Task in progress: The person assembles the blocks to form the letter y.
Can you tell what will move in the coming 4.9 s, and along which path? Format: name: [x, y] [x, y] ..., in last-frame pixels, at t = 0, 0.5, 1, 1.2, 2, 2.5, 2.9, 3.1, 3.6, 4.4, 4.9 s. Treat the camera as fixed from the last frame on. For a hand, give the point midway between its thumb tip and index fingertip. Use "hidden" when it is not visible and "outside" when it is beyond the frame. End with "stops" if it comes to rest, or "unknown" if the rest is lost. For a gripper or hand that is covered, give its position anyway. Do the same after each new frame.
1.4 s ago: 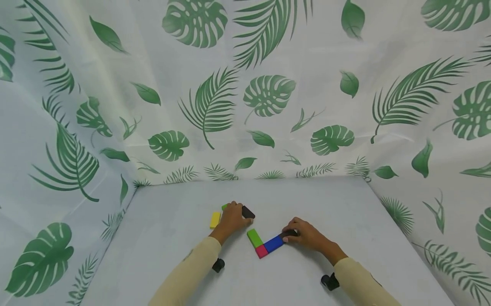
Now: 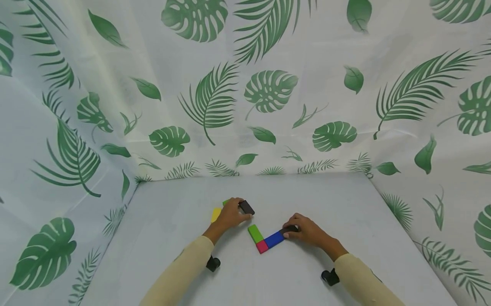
black rectangular block: [246, 207] [247, 210] [245, 213] [244, 213] [244, 217] stops

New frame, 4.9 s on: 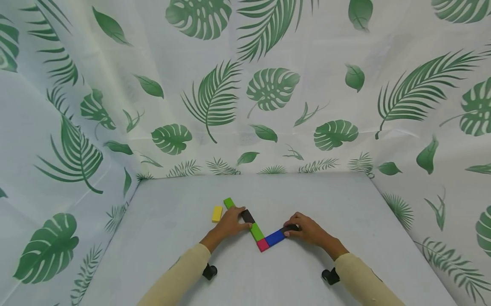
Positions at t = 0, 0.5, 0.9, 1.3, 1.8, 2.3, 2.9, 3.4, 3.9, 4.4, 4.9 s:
yellow rectangular block: [217, 214] [218, 214] [218, 213] [219, 213] [219, 216] [222, 219] [225, 229] [230, 238] [237, 243] [242, 248] [245, 250]
left hand: [256, 215] [244, 208] [230, 214] [229, 214] [227, 219] [232, 222] [235, 230] [239, 238] [246, 244] [251, 249] [253, 250]

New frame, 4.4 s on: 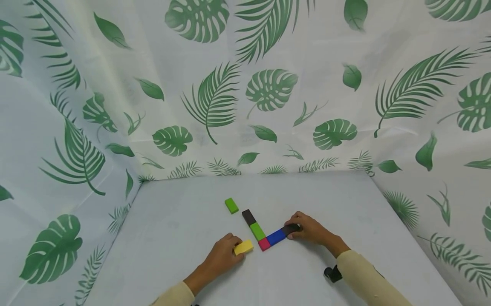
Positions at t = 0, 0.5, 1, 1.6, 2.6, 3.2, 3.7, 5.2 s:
left hand: [252, 248] [255, 250] [257, 251] [260, 251] [260, 251] [261, 252] [252, 240] [240, 205]

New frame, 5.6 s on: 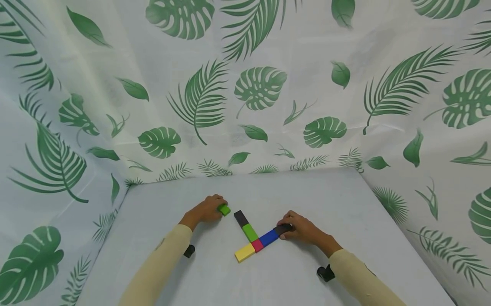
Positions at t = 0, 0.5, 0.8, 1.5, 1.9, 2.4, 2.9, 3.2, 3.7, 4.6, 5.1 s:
green rectangular block: [223, 209] [221, 210] [219, 210] [216, 213] [215, 220] [215, 230] [216, 238] [215, 242] [215, 248] [216, 253] [220, 257]
left hand: [232, 209] [231, 211] [230, 212] [226, 214] [226, 221] [228, 229] [229, 236] [228, 239] [226, 244] [229, 249] [234, 253]

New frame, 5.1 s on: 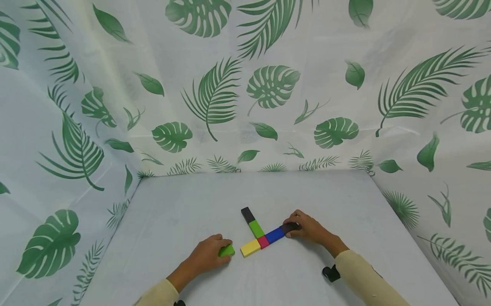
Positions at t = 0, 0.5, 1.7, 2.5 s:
green rectangular block: [226, 251] [230, 254] [235, 256] [236, 255]
left hand: [240, 249] [244, 252] [249, 255] [249, 254]

